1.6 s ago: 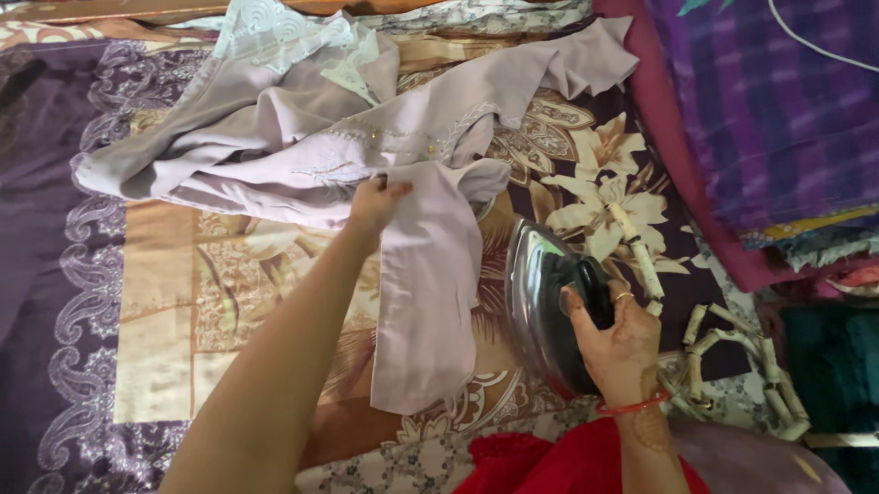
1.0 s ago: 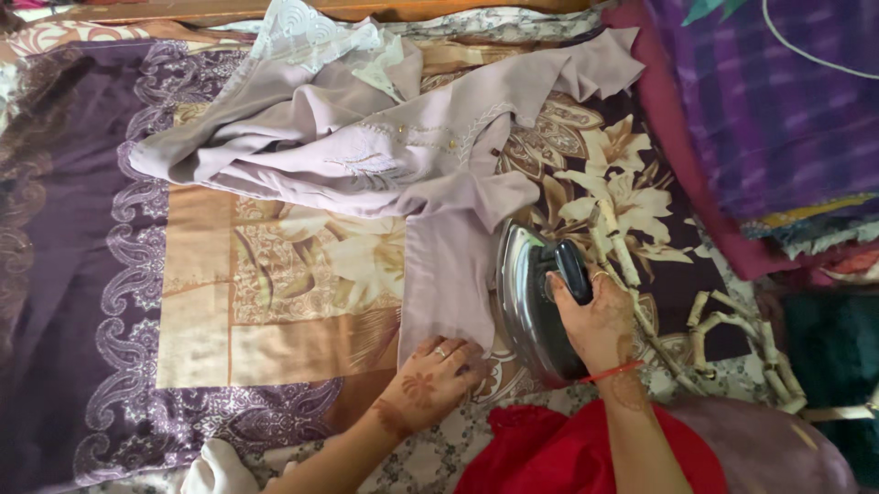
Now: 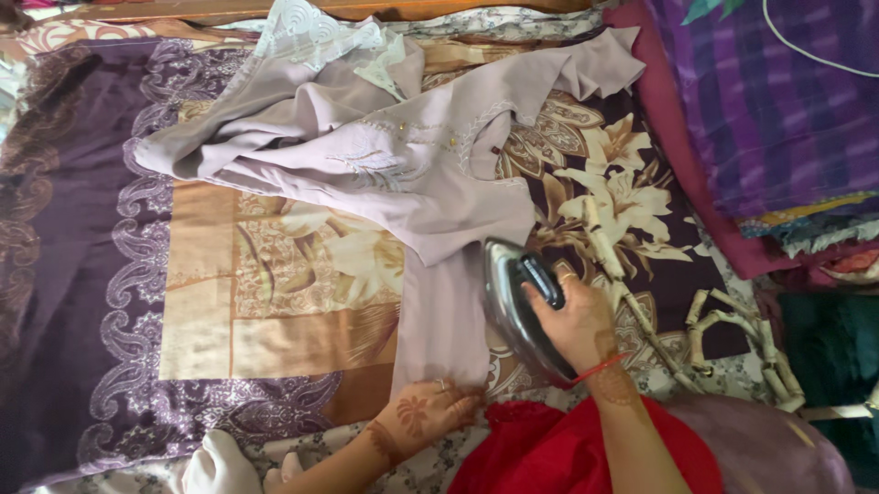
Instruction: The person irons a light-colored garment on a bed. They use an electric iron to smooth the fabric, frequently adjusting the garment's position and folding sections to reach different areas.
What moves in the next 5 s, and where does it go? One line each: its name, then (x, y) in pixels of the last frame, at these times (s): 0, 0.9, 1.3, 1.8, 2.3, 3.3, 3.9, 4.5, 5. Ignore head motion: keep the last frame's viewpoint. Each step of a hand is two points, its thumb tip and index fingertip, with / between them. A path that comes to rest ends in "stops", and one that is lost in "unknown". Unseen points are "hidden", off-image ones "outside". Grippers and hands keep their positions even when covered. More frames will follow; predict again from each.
steel electric iron with black handle: (526, 305) (470, 293) (472, 260) (514, 260) (521, 264) (517, 285) (574, 273) (449, 299) (454, 263)
left hand: (472, 409)/(479, 400) (452, 457)/(486, 426) (455, 458)/(486, 428) (442, 423)/(459, 404) (429, 440)/(457, 414) (467, 425)/(479, 411) (466, 440)/(477, 422) (421, 440)/(450, 416) (420, 463)/(451, 443)
right hand: (526, 288)/(540, 280) (458, 279)/(454, 264) (464, 241)/(459, 217) (505, 237)/(516, 224) (512, 249)/(510, 223) (517, 252)/(536, 250) (571, 240)/(588, 236) (442, 282)/(453, 270) (441, 233)/(453, 222)

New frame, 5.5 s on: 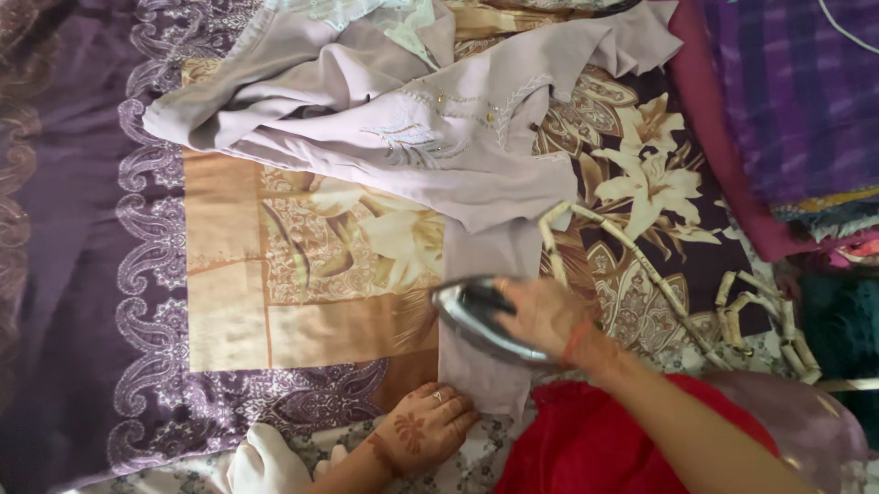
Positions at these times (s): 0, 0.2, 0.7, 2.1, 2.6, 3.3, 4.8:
steel electric iron with black handle: (492, 318) (514, 258) (473, 319) (572, 265) (580, 259) (522, 271) (539, 288)
left hand: (459, 434)/(473, 416) (444, 369)/(436, 343) (431, 361)/(427, 373) (445, 396)/(438, 383) (478, 432)/(494, 408) (477, 455)/(497, 415) (487, 423)/(498, 405)
right hand: (491, 311)/(494, 286) (509, 232)/(516, 217) (477, 283)/(495, 286) (582, 235)/(596, 241) (592, 231)/(602, 230) (527, 253)/(540, 246) (546, 262)/(560, 253)

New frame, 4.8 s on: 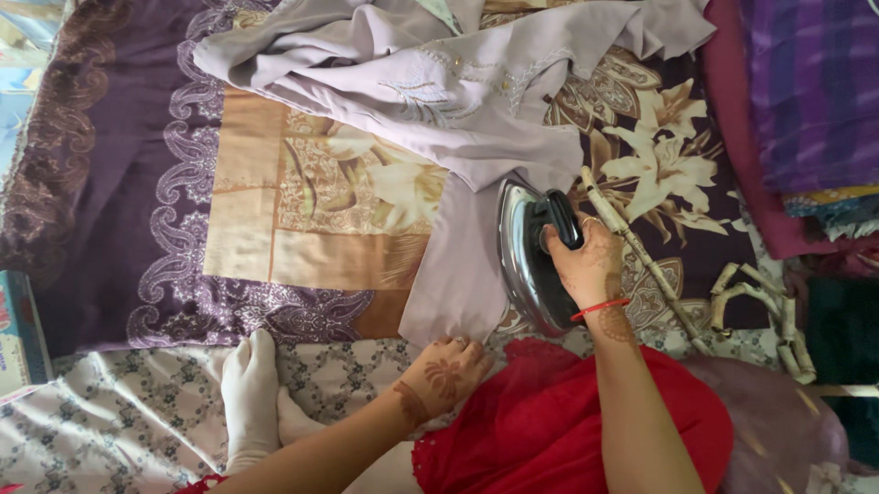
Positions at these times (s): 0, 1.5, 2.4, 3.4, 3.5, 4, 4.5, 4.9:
steel electric iron with black handle: (538, 252) (527, 260) (450, 300) (477, 315) (464, 295) (478, 314) (480, 264) (465, 320)
left hand: (470, 375)/(484, 362) (466, 406)/(481, 394) (359, 244)/(366, 239) (338, 233)/(349, 230) stops
right hand: (547, 227)/(564, 222) (526, 234)/(542, 226) (451, 289)/(450, 267) (478, 333)/(473, 312) (463, 293)/(457, 276) (484, 337)/(472, 317) (468, 250)/(464, 236) (456, 330)/(454, 304)

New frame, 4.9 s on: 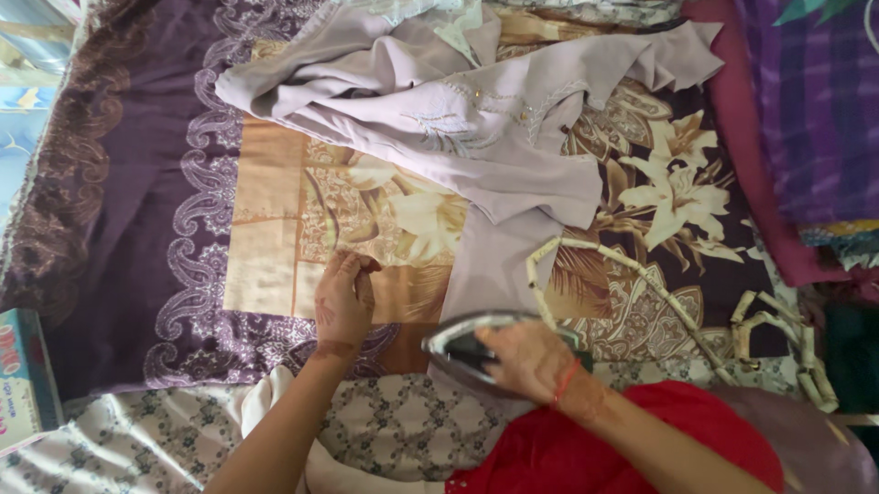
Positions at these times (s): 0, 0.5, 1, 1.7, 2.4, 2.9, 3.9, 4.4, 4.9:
steel electric iron with black handle: (492, 354) (505, 288) (489, 377) (529, 305) (504, 283) (479, 300) (490, 317) (480, 257) (473, 298)
left hand: (360, 269)/(371, 266) (367, 267)/(379, 260) (456, 229)/(454, 241) (490, 179)/(476, 142) (440, 295)/(428, 297) (395, 287)/(391, 279) (382, 276)/(383, 267) stops
right hand: (483, 364)/(479, 337) (493, 270)/(490, 252) (477, 388)/(476, 368) (535, 366)/(524, 324) (502, 278)/(504, 260) (474, 285)/(471, 263) (504, 335)/(503, 314) (491, 247)/(501, 239) (475, 293)/(475, 273)

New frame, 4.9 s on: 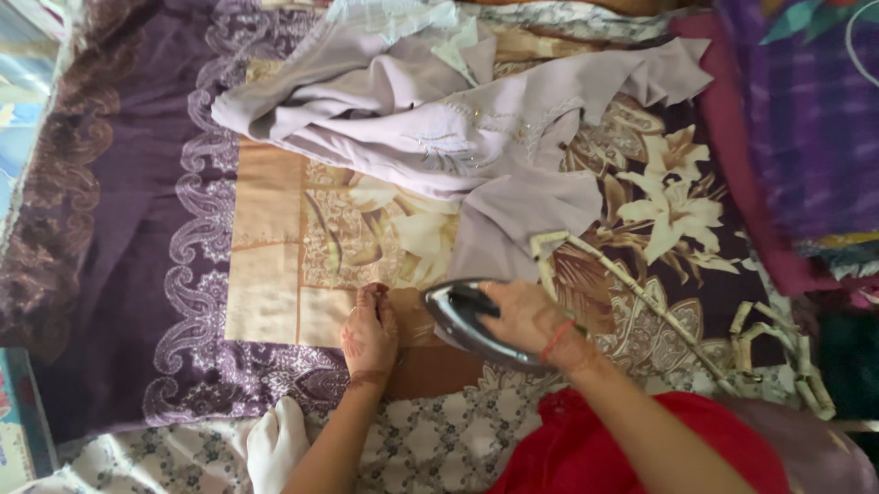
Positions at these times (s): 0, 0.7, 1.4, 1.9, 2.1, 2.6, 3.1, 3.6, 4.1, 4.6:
steel electric iron with black handle: (481, 324) (509, 377) (753, 154) (732, 198) (723, 220) (713, 229) stops
light lilac embroidered garment: (450, 134) (450, 134) (450, 134) (450, 134) (450, 134) (454, 134) (452, 139) (439, 137) (419, 141) (431, 150)
left hand: (383, 298)/(382, 288) (530, 267)/(514, 257) (871, 281)/outside (544, 314)/(522, 270) (532, 318)/(519, 281) (526, 330)/(527, 307) (528, 226)/(548, 225) (536, 179)/(541, 171) (364, 195)/(344, 171) (378, 241)/(373, 211)
right hand: (478, 315)/(476, 294) (468, 381)/(471, 355) (712, 170)/(752, 176) (692, 222)/(712, 230) (684, 245)/(691, 253) (615, 270)/(613, 272) (559, 268)/(568, 244) (494, 297)/(500, 272) (433, 342)/(434, 309) (424, 375)/(420, 338)

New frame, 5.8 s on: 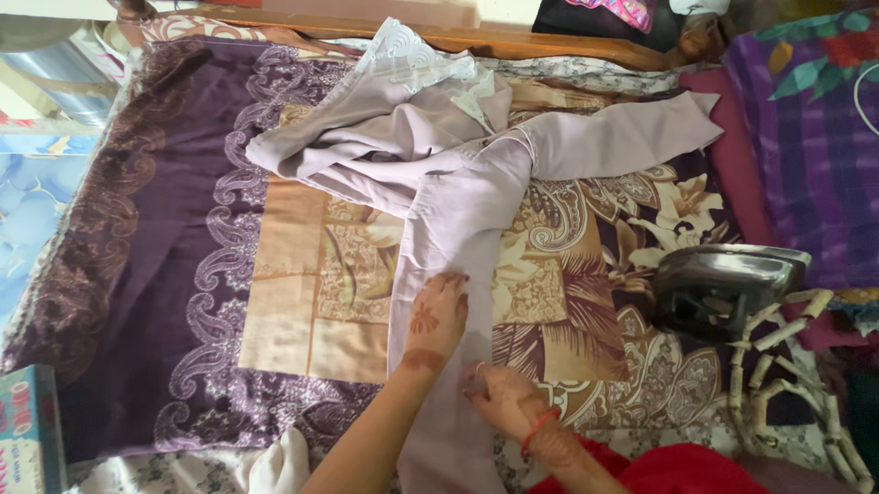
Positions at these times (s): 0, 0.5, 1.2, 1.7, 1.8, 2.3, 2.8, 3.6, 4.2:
steel electric iron with black handle: (725, 287) (725, 287) (725, 287) (725, 287) (725, 287) (725, 287) (725, 287) (441, 324) (430, 312)
left hand: (463, 298)/(465, 279) (461, 277)/(455, 266) (490, 267)/(489, 265) (409, 265)/(410, 250) (405, 274)/(406, 252) (387, 288)/(378, 250) (384, 303)/(366, 280) (372, 301)/(371, 293) (360, 301)/(378, 304)
right hand: (466, 392)/(467, 377) (478, 371)/(481, 356) (477, 378)/(478, 361) (535, 342)/(548, 346) (563, 323)/(572, 327) (704, 329)/(762, 352) (684, 298)/(738, 331) (439, 305)/(455, 288) (426, 287)/(445, 284)

